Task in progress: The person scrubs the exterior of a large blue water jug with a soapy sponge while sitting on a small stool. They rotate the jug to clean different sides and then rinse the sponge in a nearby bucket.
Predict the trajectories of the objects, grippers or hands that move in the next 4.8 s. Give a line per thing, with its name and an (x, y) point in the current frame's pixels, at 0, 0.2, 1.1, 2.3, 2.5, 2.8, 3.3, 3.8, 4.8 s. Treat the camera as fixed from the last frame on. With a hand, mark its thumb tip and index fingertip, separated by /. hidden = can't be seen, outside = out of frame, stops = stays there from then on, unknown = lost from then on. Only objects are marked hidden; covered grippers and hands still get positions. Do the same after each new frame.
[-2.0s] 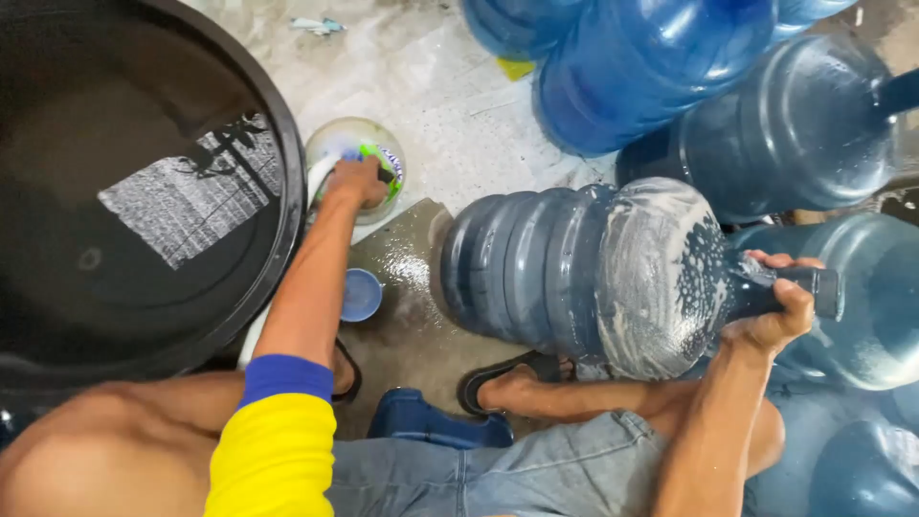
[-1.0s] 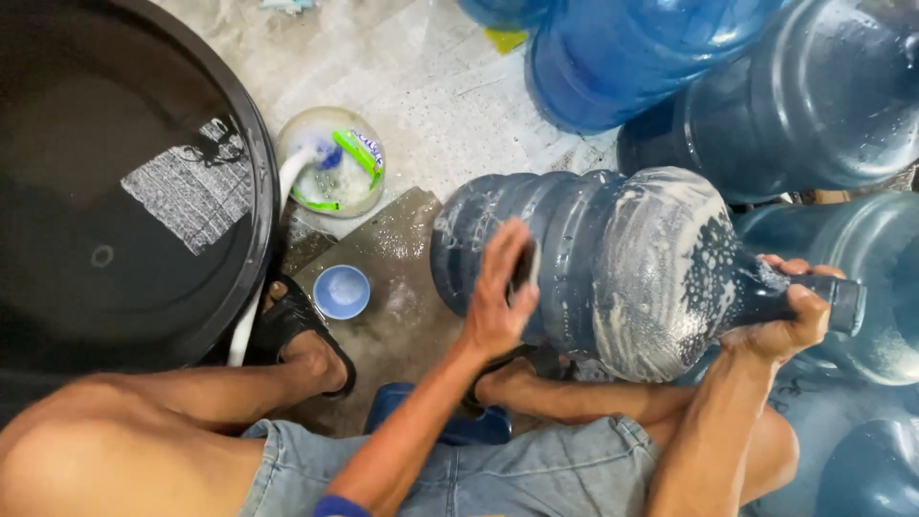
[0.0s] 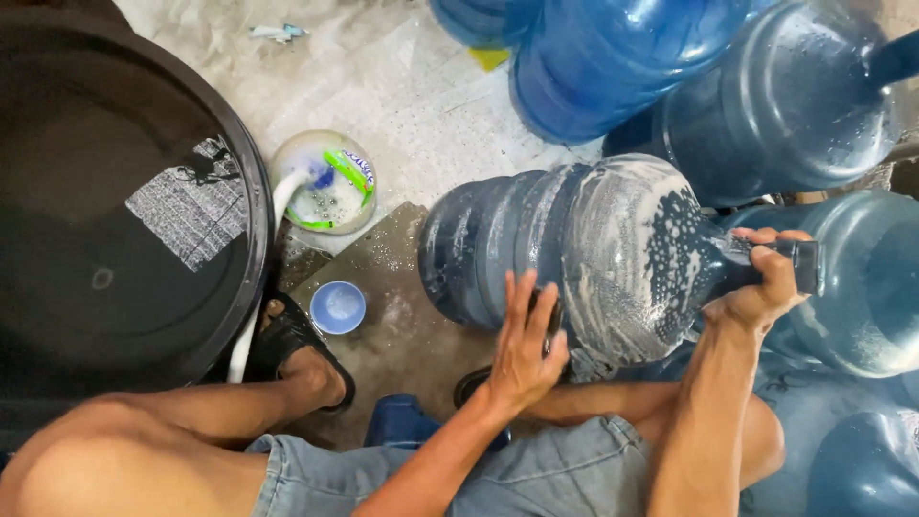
soapy blue water jug: (582, 258) (582, 246) (596, 218) (518, 283) (551, 277) (561, 285) (556, 287) (563, 285) (562, 252)
dark-backed scrub brush: (547, 320) (541, 162) (522, 152) (422, 300) (497, 345) (516, 217) (533, 178) (508, 230) (525, 319)
left hand: (559, 333)/(550, 289) (550, 190)/(543, 142) (532, 160)/(515, 113) (432, 315)/(401, 267) (516, 356)/(488, 318) (525, 231)/(514, 180) (536, 195)/(546, 158) (522, 244)/(509, 199) (540, 335)/(511, 306)
right hand: (761, 259)/(779, 239) (755, 233)/(777, 225) (763, 207)/(786, 212) (647, 280)/(677, 243) (752, 263)/(769, 257) (753, 287)/(761, 270) (743, 287)/(749, 259) (763, 282)/(763, 261) (757, 235)/(757, 237)

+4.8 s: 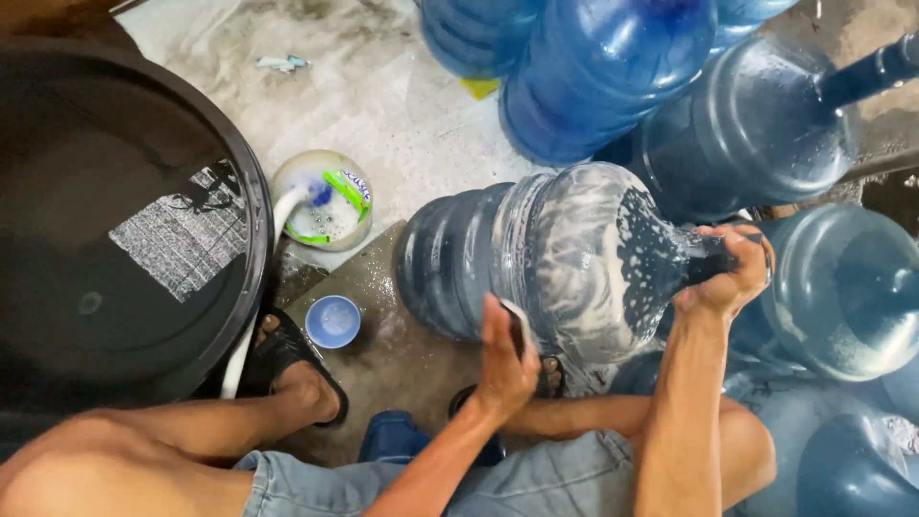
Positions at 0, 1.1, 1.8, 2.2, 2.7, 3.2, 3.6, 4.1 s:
soapy blue water jug: (549, 261) (543, 280) (537, 261) (543, 242) (525, 245) (513, 299) (521, 281) (542, 266)
dark-backed scrub brush: (514, 327) (471, 269) (474, 336) (483, 307) (427, 234) (435, 246) (448, 280) (432, 311)
left hand: (529, 343)/(500, 314) (486, 283)/(473, 234) (496, 344)/(458, 318) (504, 313)/(474, 286) (439, 247)/(415, 202) (451, 261)/(432, 215) (471, 290)/(448, 248) (449, 317)/(419, 282)
right hand: (727, 241)/(727, 244) (734, 246)/(724, 241) (734, 223)/(733, 227) (739, 218)/(730, 226) (701, 263)/(703, 247) (710, 283)/(696, 285) (718, 268)/(714, 272) (712, 259)/(709, 271)

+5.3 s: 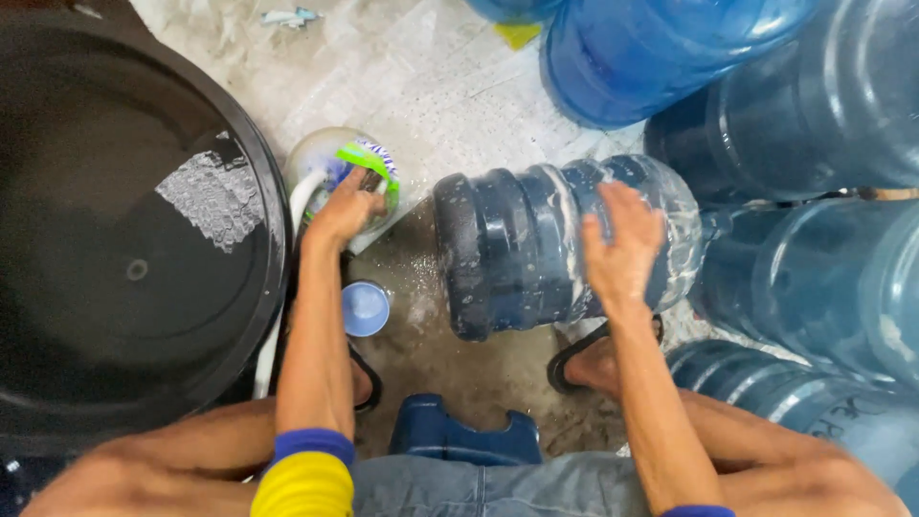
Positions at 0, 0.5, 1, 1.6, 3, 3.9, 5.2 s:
dark-backed scrub brush: (370, 182) (462, 199) (463, 161) (466, 284) (428, 266) stops
green dish soap pouch: (369, 158) (369, 158) (369, 158) (369, 158) (409, 125) (365, 206) (370, 170)
left hand: (380, 215)/(373, 174) (480, 206)/(458, 160) (480, 181)/(468, 135) (487, 290)/(475, 249) (394, 115)/(398, 117) (368, 176)/(375, 164) (381, 187)/(369, 190)
right hand: (586, 213)/(596, 184) (520, 232)/(525, 200) (525, 228)/(524, 197) (522, 227)/(522, 197) (521, 233)/(525, 206) stops

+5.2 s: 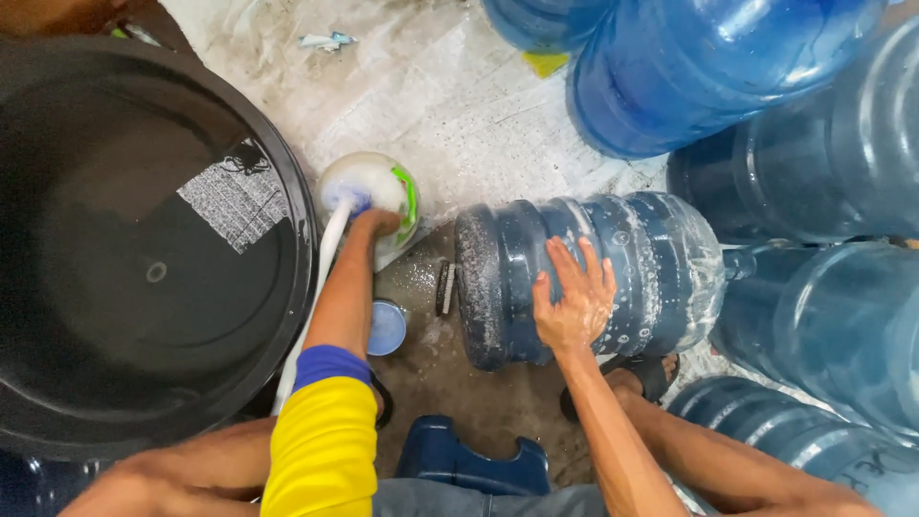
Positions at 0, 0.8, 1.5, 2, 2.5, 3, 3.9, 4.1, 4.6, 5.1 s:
dark-backed scrub brush: (445, 287) (445, 287) (445, 287) (437, 264) (447, 221) (494, 240) (487, 236) (483, 238) stops
green dish soap pouch: hidden (369, 184) (478, 236) (523, 266) (527, 292) (506, 281) (488, 250) (496, 248) (484, 235) (506, 210)
left hand: (403, 209)/(391, 211) (363, 205)/(349, 180) (476, 260)/(479, 239) (439, 269)/(436, 264) (463, 251)/(448, 207) (476, 237)/(490, 219) (460, 226)/(488, 220) (455, 228)/(484, 223) (448, 228)/(481, 223) (447, 232)/(483, 228)
right hand: (543, 271)/(547, 245) (546, 272)/(549, 246) (469, 271)/(481, 246) (530, 255)/(512, 234) (514, 285)/(509, 270) (478, 285)/(502, 291) (482, 262)/(501, 268) (496, 256)/(515, 259) (490, 243)/(501, 234) (532, 207)/(541, 204)

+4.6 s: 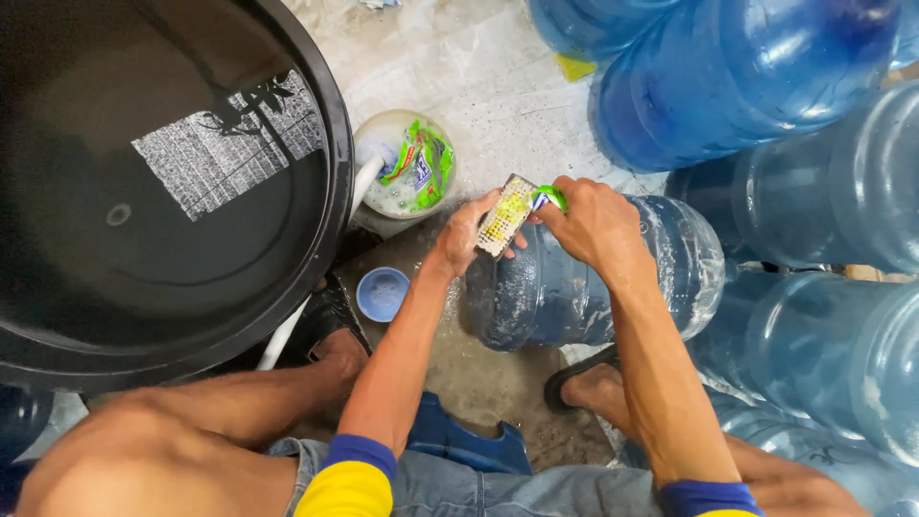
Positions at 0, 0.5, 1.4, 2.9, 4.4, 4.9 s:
soapy blue water jug: (595, 273) (595, 273) (596, 268) (598, 281) (591, 245) (593, 261)
dark-backed scrub brush: (505, 215) (508, 219) (492, 222) (525, 238) (522, 334) (521, 240)
green dish soap pouch: (547, 200) (559, 185) hidden hidden hidden hidden
left hand: (497, 194)/(525, 196) (501, 195)/(529, 200) (477, 205)/(503, 196) (535, 243)/(532, 195) (533, 346)/(550, 325) (539, 253)/(537, 206)
right hand: (551, 209)/(555, 205) (580, 187)/(586, 186) (554, 217)/(556, 191) (566, 272)/(569, 240) (554, 201)/(547, 179) (557, 224)/(555, 194)

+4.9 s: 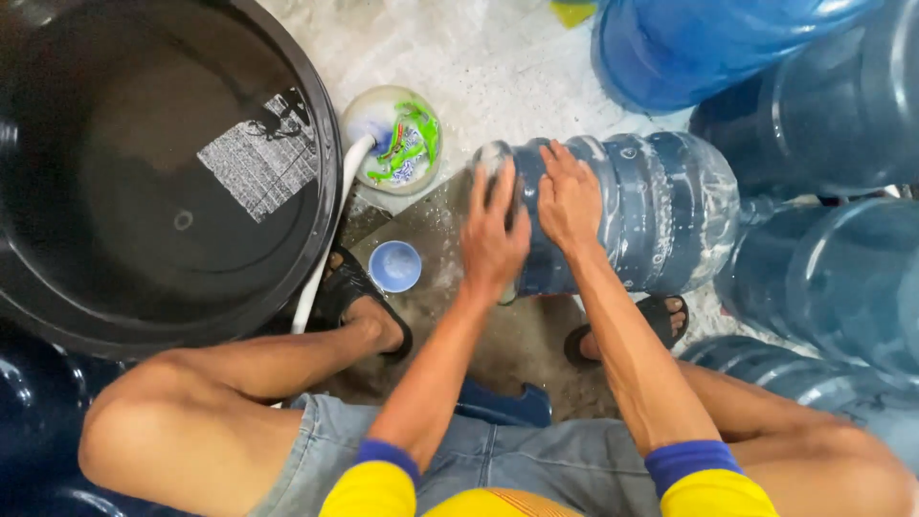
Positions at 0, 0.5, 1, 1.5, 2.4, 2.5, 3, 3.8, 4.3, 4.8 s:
soapy blue water jug: (609, 215) (615, 254) (616, 256) (617, 259) (616, 241) (617, 238) (612, 226) (599, 228) (593, 223) (581, 221)
dark-backed scrub brush: (500, 197) (499, 151) (484, 192) (518, 236) (513, 269) (506, 235) (536, 259) (546, 256) (549, 275) (478, 196)
left hand: (523, 209)/(513, 161) (507, 159)/(503, 139) (504, 199)/(483, 168) (535, 272)/(534, 210) (520, 285)/(511, 227) (519, 255)/(508, 207) (558, 275)/(571, 233) (567, 275)/(586, 236) (558, 294)/(580, 255) (484, 210)/(478, 177)
right hand: (547, 179)/(543, 148) (551, 259)/(551, 231) (550, 264)/(547, 238) (555, 280)/(545, 261) (578, 308)/(617, 283) (573, 306)/(613, 279) (572, 319)/(600, 275) (566, 316)/(592, 274) (584, 306)/(620, 275) (605, 290)/(576, 288)

